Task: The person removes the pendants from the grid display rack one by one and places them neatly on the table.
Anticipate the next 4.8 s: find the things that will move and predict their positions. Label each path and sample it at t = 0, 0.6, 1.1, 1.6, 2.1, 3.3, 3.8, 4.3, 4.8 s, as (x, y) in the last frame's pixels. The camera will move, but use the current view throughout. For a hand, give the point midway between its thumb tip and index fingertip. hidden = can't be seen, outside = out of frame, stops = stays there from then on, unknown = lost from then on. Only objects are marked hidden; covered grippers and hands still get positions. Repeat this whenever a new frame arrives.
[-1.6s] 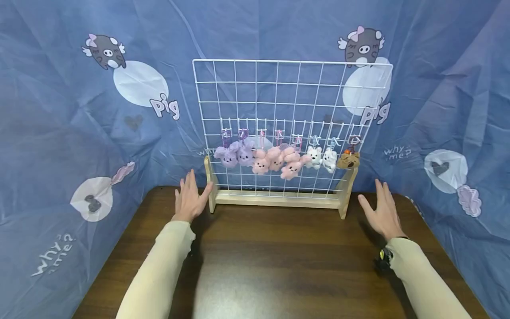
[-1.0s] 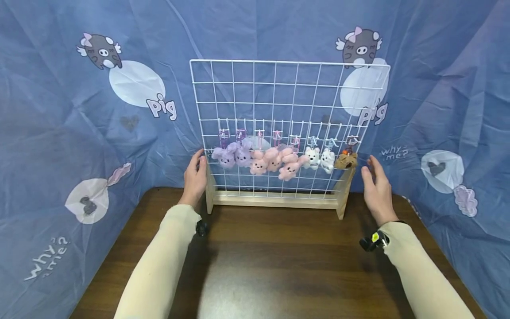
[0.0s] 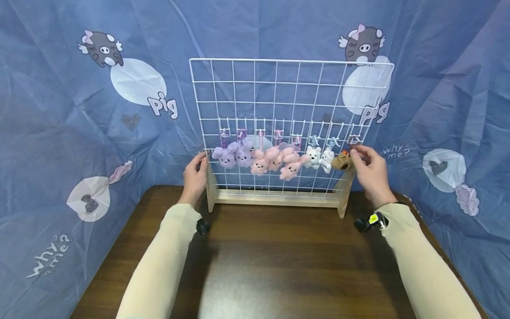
brown plush capybara pendant: (342, 161) (346, 167) (348, 169) (350, 166) (353, 173) (333, 227) (328, 240) stops
right hand: (346, 148) (340, 152) (346, 154) (350, 150) (351, 156) (325, 209) (320, 222) (318, 224) (316, 225)

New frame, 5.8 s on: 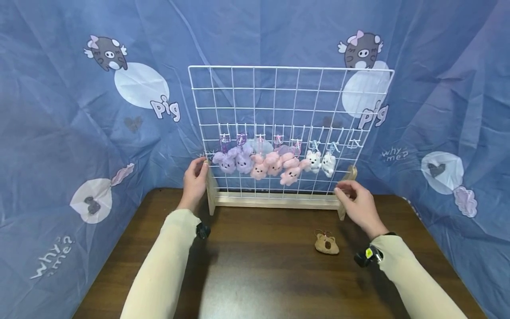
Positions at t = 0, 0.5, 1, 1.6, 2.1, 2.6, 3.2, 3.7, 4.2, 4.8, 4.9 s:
white plush bear pendant: (329, 163) (329, 163) (328, 162) (324, 165) (328, 170) (332, 178) (331, 179) (326, 185) (312, 205) (300, 224) (299, 225)
right hand: (329, 185) (329, 164) (325, 159) (322, 157) (323, 157) (325, 159) (327, 161) (322, 167) (305, 186) (296, 206) (294, 208)

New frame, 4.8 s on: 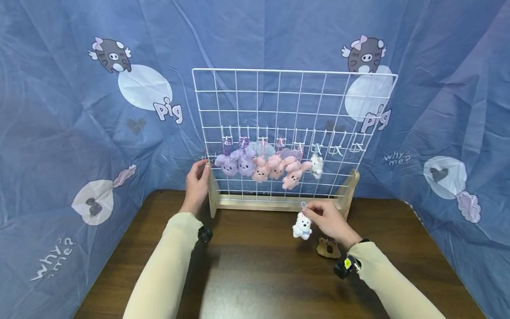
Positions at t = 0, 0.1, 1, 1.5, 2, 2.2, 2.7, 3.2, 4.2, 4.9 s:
white plush bear pendant: (302, 227) (301, 229) (299, 242) stops
right hand: (297, 209) (296, 211) (293, 227) (291, 229) (291, 228) (291, 227) (296, 211) (310, 187) (315, 164) (312, 159)

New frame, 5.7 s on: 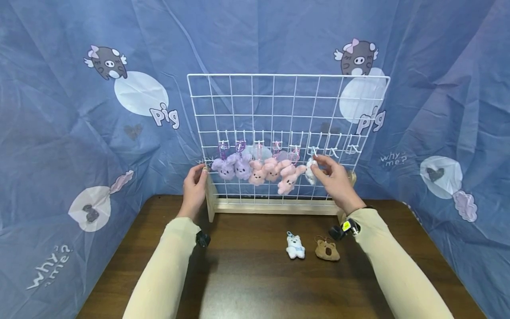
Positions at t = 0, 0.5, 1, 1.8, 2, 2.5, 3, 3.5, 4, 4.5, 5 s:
white plush bear pendant: (311, 172) (313, 175) (314, 178) (311, 182) (312, 183) (313, 183) (310, 187) (295, 203) (282, 220) (275, 238) (273, 245)
right hand: (307, 161) (306, 163) (308, 163) (306, 165) (307, 165) (308, 164) (304, 167) (290, 183) (277, 202) (270, 219) (267, 226)

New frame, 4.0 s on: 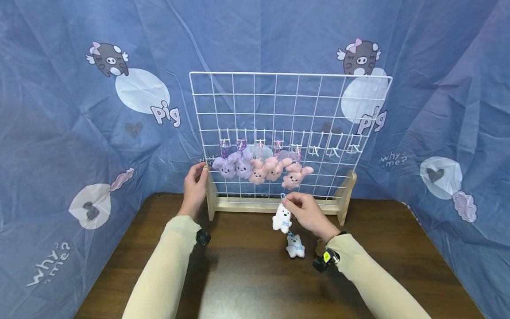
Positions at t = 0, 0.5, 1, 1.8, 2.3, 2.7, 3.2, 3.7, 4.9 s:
white plush bear pendant: (282, 219) (276, 237) (273, 244) (268, 247) stops
pink plush bunny pendant: (294, 177) (294, 177) (294, 177) (294, 177) (294, 177) (294, 177) (294, 177) (294, 177) (292, 188)
right hand: (278, 201) (271, 218) (268, 225) (263, 227) (263, 227) (269, 218) (285, 193) (294, 179) (288, 168)

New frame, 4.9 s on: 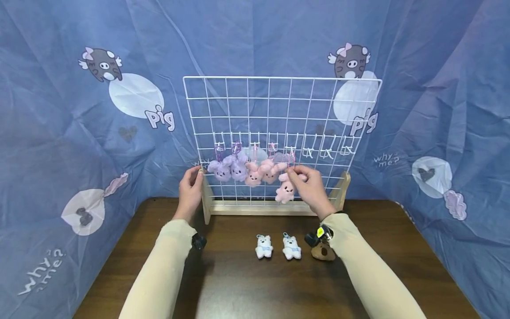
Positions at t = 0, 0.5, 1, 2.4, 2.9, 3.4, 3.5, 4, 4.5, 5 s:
pink plush bunny pendant: (286, 190) (287, 194) (284, 194) (263, 206) (256, 215) (251, 222) (251, 223) (246, 231) (241, 242) (241, 247)
right hand: (283, 170) (284, 171) (281, 171) (262, 185) (255, 194) (250, 201) (249, 203) (245, 211) (239, 222) (240, 228)

